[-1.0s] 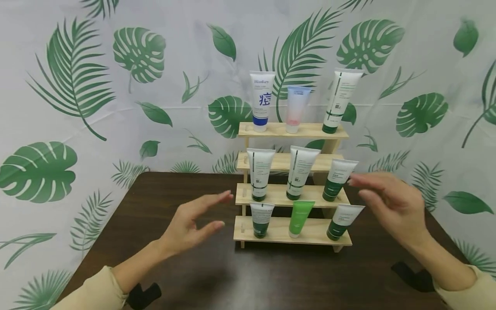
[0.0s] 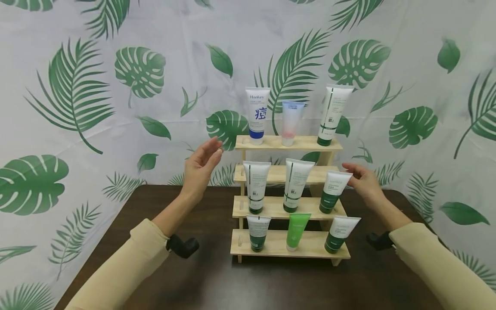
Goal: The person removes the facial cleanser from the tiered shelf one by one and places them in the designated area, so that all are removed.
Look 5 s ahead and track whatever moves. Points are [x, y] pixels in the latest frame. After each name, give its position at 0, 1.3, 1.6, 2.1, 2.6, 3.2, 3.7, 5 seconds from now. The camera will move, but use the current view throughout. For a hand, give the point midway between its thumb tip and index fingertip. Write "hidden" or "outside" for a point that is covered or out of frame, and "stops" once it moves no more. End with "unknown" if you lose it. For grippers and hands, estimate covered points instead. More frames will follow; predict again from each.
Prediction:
white and blue cleanser tube: [257, 115] [257, 115] [257, 115] [257, 115] [257, 116] [258, 117] [256, 117] [201, 144]
left hand: [221, 145] [244, 117] [247, 114] [250, 113] [255, 114] [257, 116] [255, 116] [202, 145]

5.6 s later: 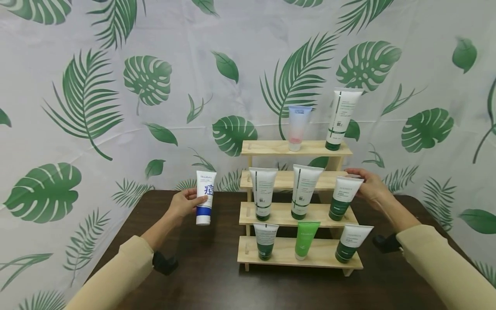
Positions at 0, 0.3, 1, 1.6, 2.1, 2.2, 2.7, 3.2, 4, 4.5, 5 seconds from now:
white and blue cleanser tube: [205, 197] [206, 208] [211, 220] [213, 222] [213, 223] stops
left hand: [206, 193] [208, 205] [213, 216] [215, 219] [215, 219] [215, 220] [213, 219] [213, 219] [208, 216] [214, 168] [248, 131]

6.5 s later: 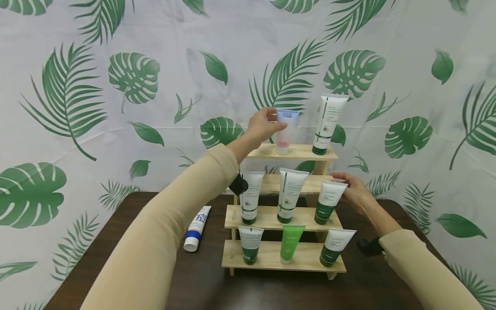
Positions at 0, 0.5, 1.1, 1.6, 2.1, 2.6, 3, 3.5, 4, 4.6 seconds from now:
pink and pale blue cleanser tube: [285, 132] [285, 132] [285, 132] [278, 127] [252, 121] [210, 135] [187, 170] [177, 204] [177, 218] [179, 222]
left hand: [283, 117] [287, 121] [285, 121] [279, 116] [252, 110] [209, 124] [185, 158] [178, 192] [180, 206] [181, 209]

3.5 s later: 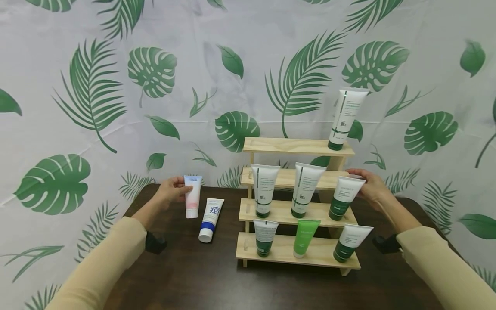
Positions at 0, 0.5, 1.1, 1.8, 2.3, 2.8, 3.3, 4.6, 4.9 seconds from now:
pink and pale blue cleanser tube: [192, 196] [192, 210] [194, 213] [193, 213] [192, 215] [193, 215] [193, 215] [204, 213] [204, 213]
left hand: [193, 185] [195, 198] [196, 201] [195, 203] [194, 204] [193, 205] [193, 206] [226, 142] [257, 123]

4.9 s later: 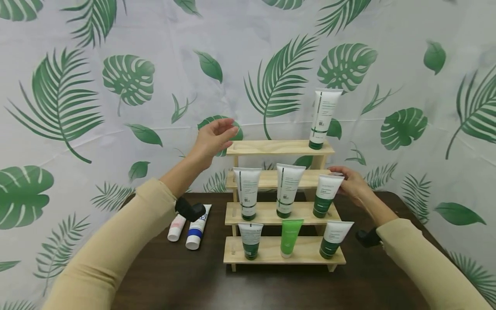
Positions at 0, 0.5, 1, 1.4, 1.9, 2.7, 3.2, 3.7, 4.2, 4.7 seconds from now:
tall white tube with green cap: [322, 119] [322, 119] [322, 119] [322, 119] [322, 119] [322, 119] [322, 120] [321, 120] [315, 110] [292, 97]
left hand: [237, 125] [283, 110] [308, 108] [313, 107] [315, 106] [322, 108] [322, 109] [322, 109] [317, 99] [292, 85]

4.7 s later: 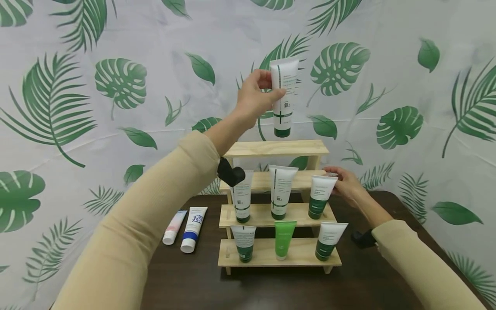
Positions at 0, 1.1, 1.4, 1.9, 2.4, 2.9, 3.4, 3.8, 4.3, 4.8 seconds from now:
tall white tube with green cap: [284, 97] [188, 136] [171, 159] [155, 190] [147, 218] [148, 228] [149, 232] stops
left hand: [282, 86] [185, 123] [169, 145] [154, 176] [151, 204] [151, 215] [152, 219] stops

